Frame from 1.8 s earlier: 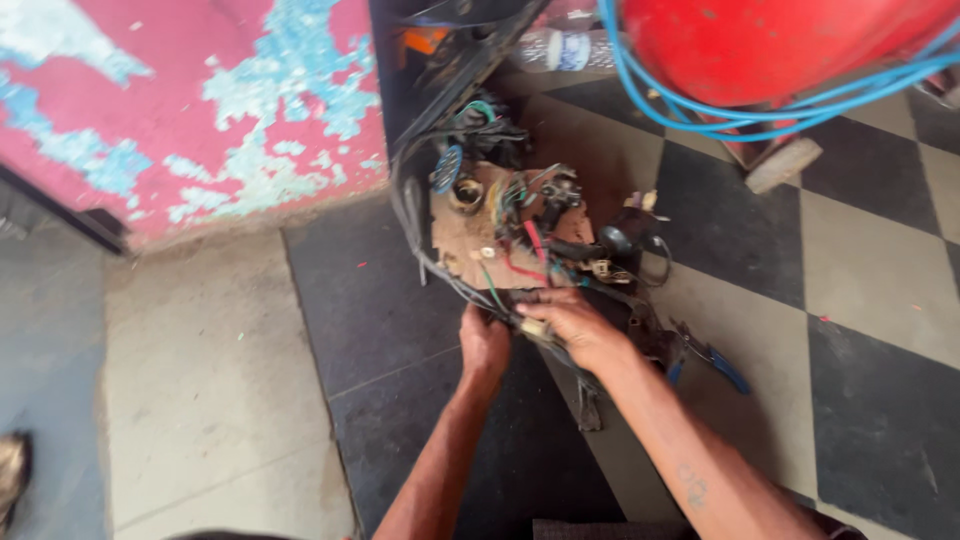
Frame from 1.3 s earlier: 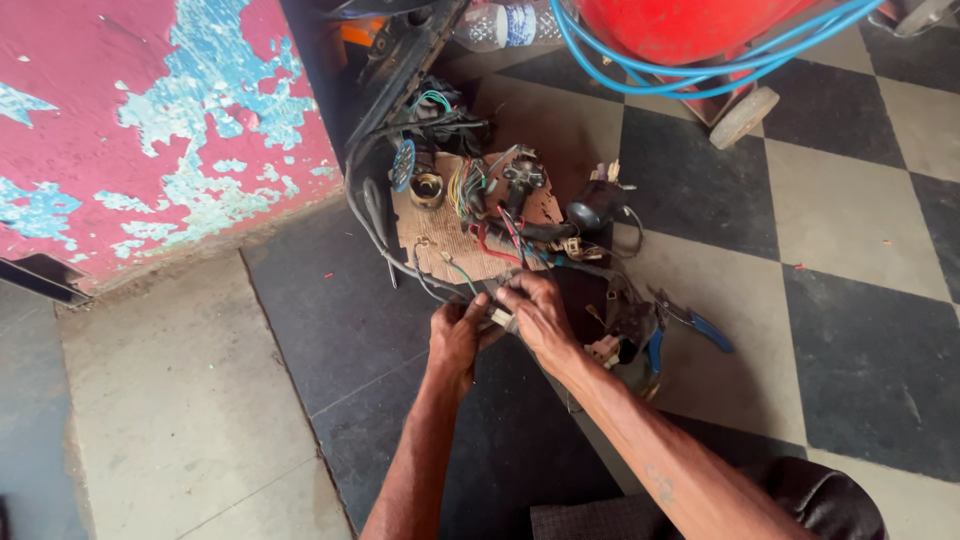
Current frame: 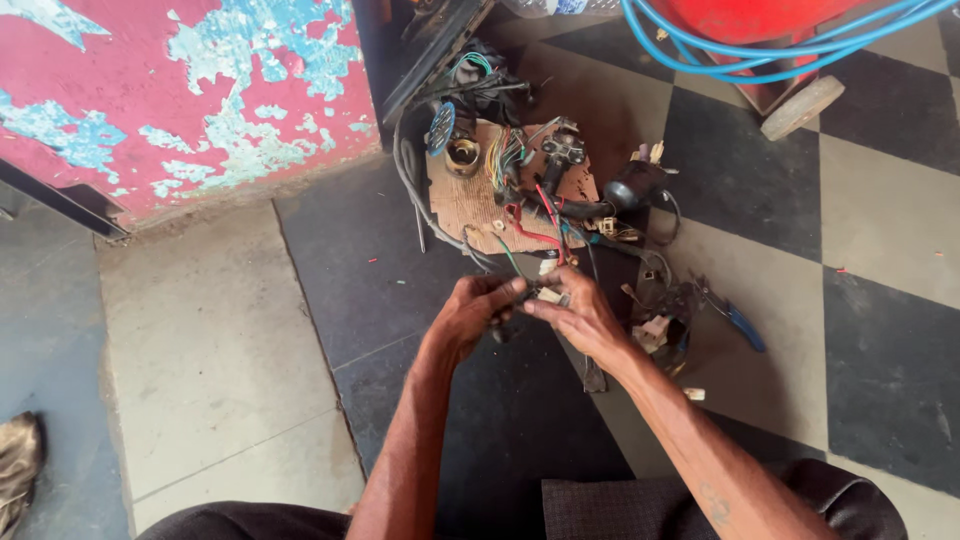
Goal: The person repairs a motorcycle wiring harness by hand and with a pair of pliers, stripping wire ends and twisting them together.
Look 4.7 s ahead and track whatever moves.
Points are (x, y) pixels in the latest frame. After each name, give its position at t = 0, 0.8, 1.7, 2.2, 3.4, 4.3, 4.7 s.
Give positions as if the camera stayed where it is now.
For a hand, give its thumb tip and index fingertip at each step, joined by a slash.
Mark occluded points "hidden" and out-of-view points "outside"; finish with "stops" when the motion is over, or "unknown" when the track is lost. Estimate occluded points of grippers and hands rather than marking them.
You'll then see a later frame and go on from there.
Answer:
motorcycle wiring harness: (558, 233) (574, 198) (557, 226) (558, 222) (554, 224) (551, 223) (559, 223)
strip of old black tape: (499, 328) (490, 324) (476, 362) stops
left hand: (521, 287)/(525, 296) (482, 305)/(500, 307) (530, 266)/(530, 274) (511, 278)/(505, 300) (503, 270)/(511, 281) (535, 304)/(536, 296) (529, 301)/(528, 288)
right hand: (525, 305)/(535, 278) (602, 221)/(594, 222) (540, 291)/(533, 277) (541, 278)/(535, 280) (542, 288)/(528, 280) (548, 276)/(535, 286) (580, 271)/(580, 248)

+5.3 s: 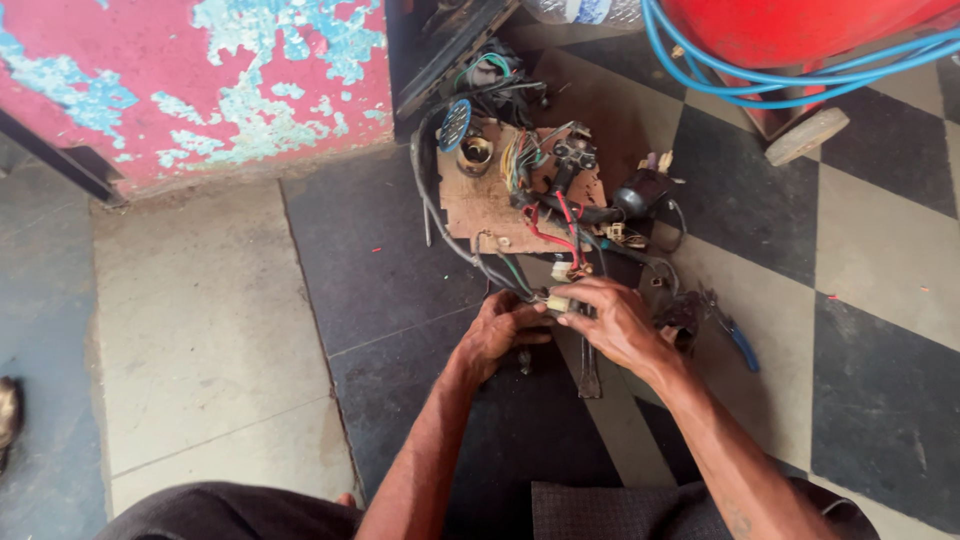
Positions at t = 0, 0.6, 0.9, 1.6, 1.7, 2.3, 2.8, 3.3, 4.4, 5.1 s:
left hand: (544, 305)/(540, 297) (548, 309)/(546, 305) (526, 325)/(526, 320) (521, 296)/(520, 299) (514, 293)/(521, 296) (520, 279)/(513, 282) (513, 279)/(512, 291) (512, 296)/(507, 282) (503, 330)/(513, 295) (500, 321)/(501, 303)
right hand: (562, 321)/(557, 293) (526, 260)/(531, 268) (525, 259)/(530, 265) (536, 304)/(543, 288) (537, 323)/(541, 310) (539, 320)/(546, 303) (537, 318)/(547, 305) (535, 322)/(546, 309) (548, 363)/(545, 313) (588, 337)/(601, 291)

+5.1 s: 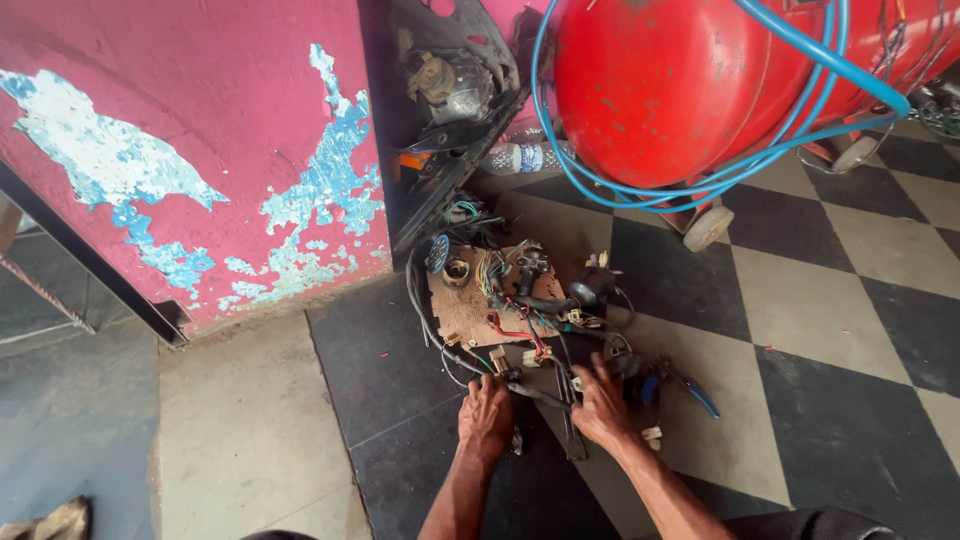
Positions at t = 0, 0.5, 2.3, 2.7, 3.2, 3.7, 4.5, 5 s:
left hand: (501, 404)/(500, 388) (530, 373)/(535, 355) (479, 391)/(480, 382) (488, 387)/(488, 385) (489, 386)/(491, 379) (491, 378)/(492, 372) (502, 388)/(503, 383) (512, 389)/(512, 384)
right hand: (577, 407)/(578, 365) (579, 384)/(559, 354) (552, 363)/(549, 360) (562, 361)/(546, 340) (561, 349)/(542, 325) (569, 367)/(557, 330) (550, 410)/(539, 384) (546, 408)/(536, 393)

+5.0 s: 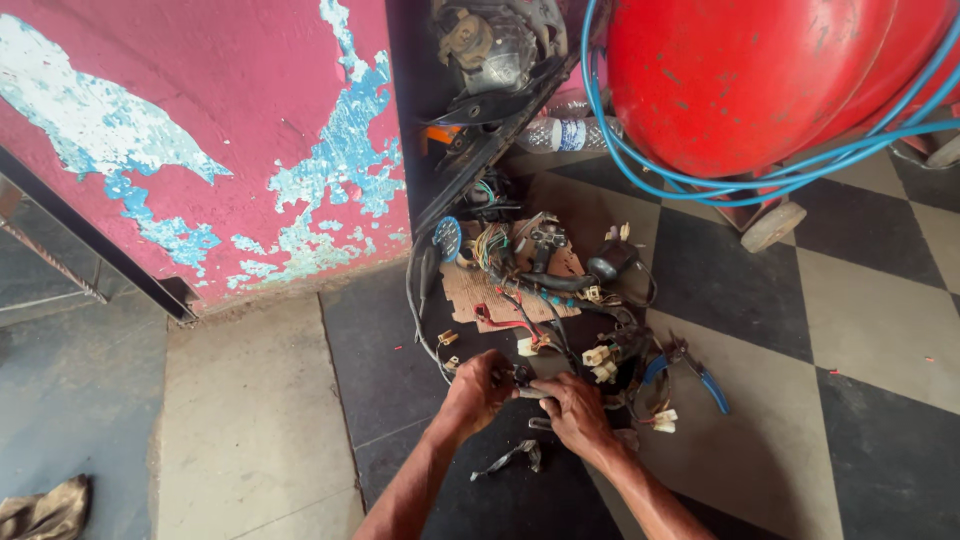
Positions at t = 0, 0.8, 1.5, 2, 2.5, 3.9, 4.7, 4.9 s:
blue-handled pliers: (681, 366) (681, 366) (681, 366) (680, 367) (664, 330) (545, 432) (533, 434) (533, 434)
left hand: (507, 379)/(508, 373) (508, 377)/(504, 364) (512, 376)/(506, 362) (511, 375)/(504, 363) (503, 372)/(501, 361) (448, 358)/(445, 346) (475, 363)/(465, 353) (481, 371)/(471, 354)
right hand: (543, 401)/(534, 384) (531, 402)/(529, 387) (693, 360)/(674, 357) (699, 396)/(715, 369) (680, 357)/(677, 345) (558, 432)/(565, 413) (544, 432)/(565, 389) (509, 475)/(543, 401)

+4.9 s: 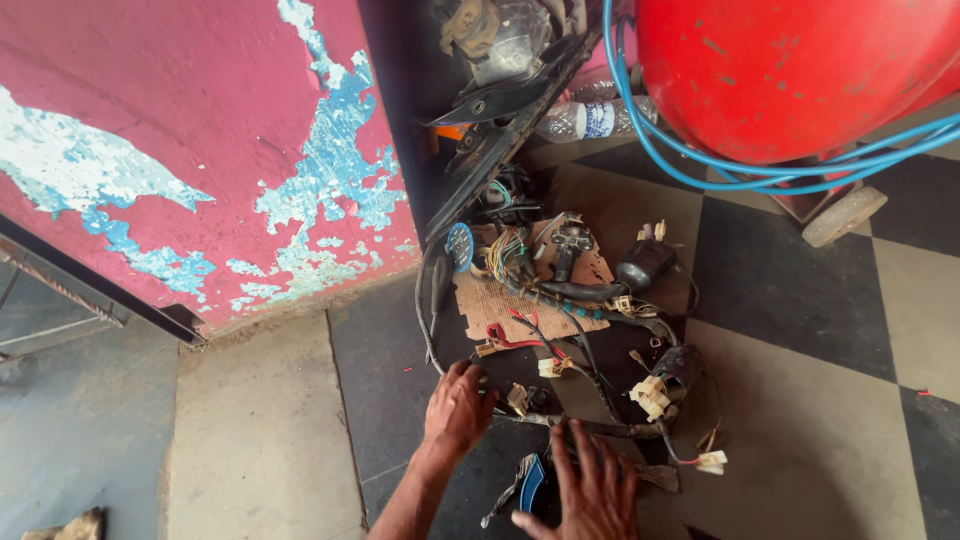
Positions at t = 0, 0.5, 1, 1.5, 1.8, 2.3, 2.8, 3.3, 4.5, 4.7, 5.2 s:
blue-handled pliers: (542, 468) (551, 467) (573, 411) (562, 381) (581, 408) (583, 413) (575, 417) (572, 418) (566, 414) stops
left hand: (492, 391)/(482, 371) (538, 401)/(545, 385) (533, 398)/(531, 382) (524, 400)/(518, 376) (528, 403)/(518, 379) (535, 405)/(533, 377) (521, 454)/(530, 394) (533, 447)/(531, 380) (502, 402)/(510, 382) (501, 398)/(506, 385) (525, 408)/(522, 393)
right hand: (521, 509)/(561, 425) (554, 519)/(545, 434) (571, 456)/(575, 385) (543, 393)/(561, 345) (583, 391)/(563, 369) (583, 404)/(563, 366) (567, 411)/(562, 367) (559, 422)/(556, 379) (552, 408)/(552, 372) (554, 408)/(549, 372) (548, 413)/(537, 375)

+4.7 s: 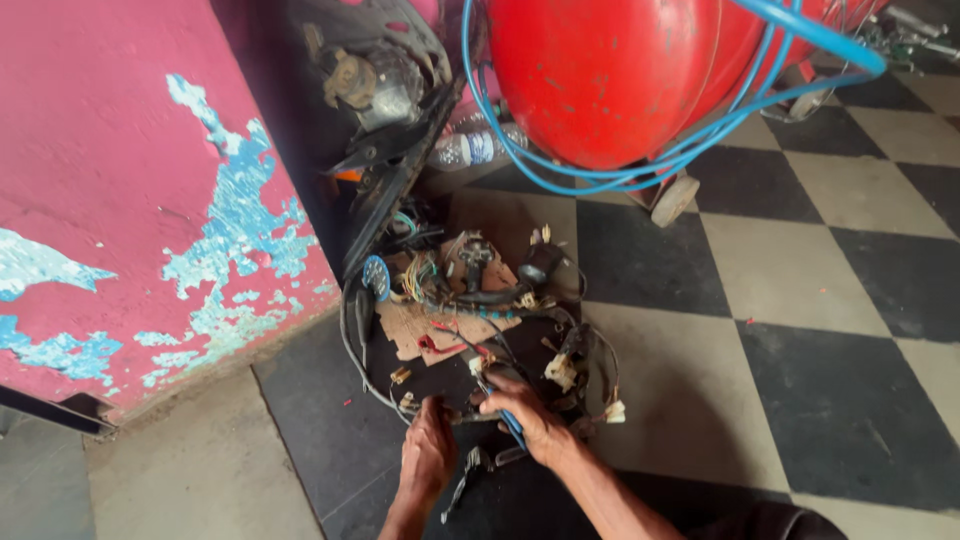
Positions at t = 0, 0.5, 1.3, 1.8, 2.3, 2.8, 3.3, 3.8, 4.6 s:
blue-handled pliers: (501, 409) (498, 409) (497, 418) (497, 423) (507, 421) (508, 430) (504, 429) (491, 376) (488, 376)
left hand: (440, 412)/(442, 399) (462, 414)/(457, 401) (457, 406)/(452, 398) (449, 408)/(449, 393) (450, 411)/(443, 391) (442, 366)/(439, 337) (441, 357)/(439, 349) (443, 365)/(447, 359) (444, 362)/(446, 360)
right hand: (487, 405)/(478, 376) (482, 410)/(467, 381) (483, 421)/(471, 380) (482, 427)/(471, 382) (498, 418)/(483, 384) (497, 426)/(484, 391) (495, 429)/(482, 393) (485, 386)/(468, 355) (480, 384)/(460, 363)

